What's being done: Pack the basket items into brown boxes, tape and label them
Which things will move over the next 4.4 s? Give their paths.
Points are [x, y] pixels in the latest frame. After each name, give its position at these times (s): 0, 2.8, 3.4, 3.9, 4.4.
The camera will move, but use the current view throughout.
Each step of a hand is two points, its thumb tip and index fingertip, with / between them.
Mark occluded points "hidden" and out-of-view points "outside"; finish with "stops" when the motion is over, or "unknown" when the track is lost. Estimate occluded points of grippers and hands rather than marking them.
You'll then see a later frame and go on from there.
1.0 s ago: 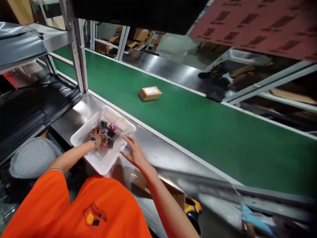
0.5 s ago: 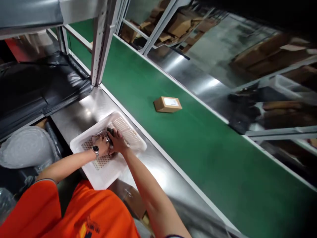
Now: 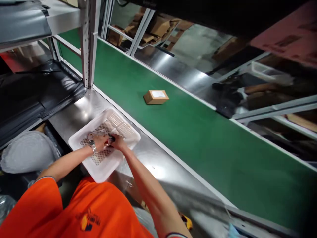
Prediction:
bunch of small wrapped items: [109, 140] [144, 201] [160, 221] stops
pink printed card: hidden [100, 131] [115, 144] [173, 207] [156, 196]
white shipping label: hidden hidden hidden [110, 148] [93, 141]
brown cardboard box: [139, 197] [148, 203] [153, 213] [156, 215] [156, 215]
left hand: [107, 142]/[107, 139] [97, 134]/[93, 132] [109, 144]/[107, 139] [114, 149]/[110, 146] [93, 138]/[92, 124]
right hand: [110, 141]/[108, 138] [149, 205]/[143, 197] [158, 208]/[157, 191] [194, 231]/[181, 218] [162, 213]/[154, 204]

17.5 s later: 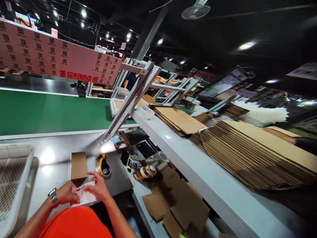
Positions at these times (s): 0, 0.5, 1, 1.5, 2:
white shipping label: [84, 194] [83, 183] [74, 163] [77, 162] [78, 165]
left hand: [82, 200]/[74, 199] [80, 193]/[77, 184] [81, 171]/[79, 170] [85, 169]/[81, 169] unknown
right hand: [83, 185]/[86, 173] [80, 179]/[76, 166] [84, 170]/[83, 174] stops

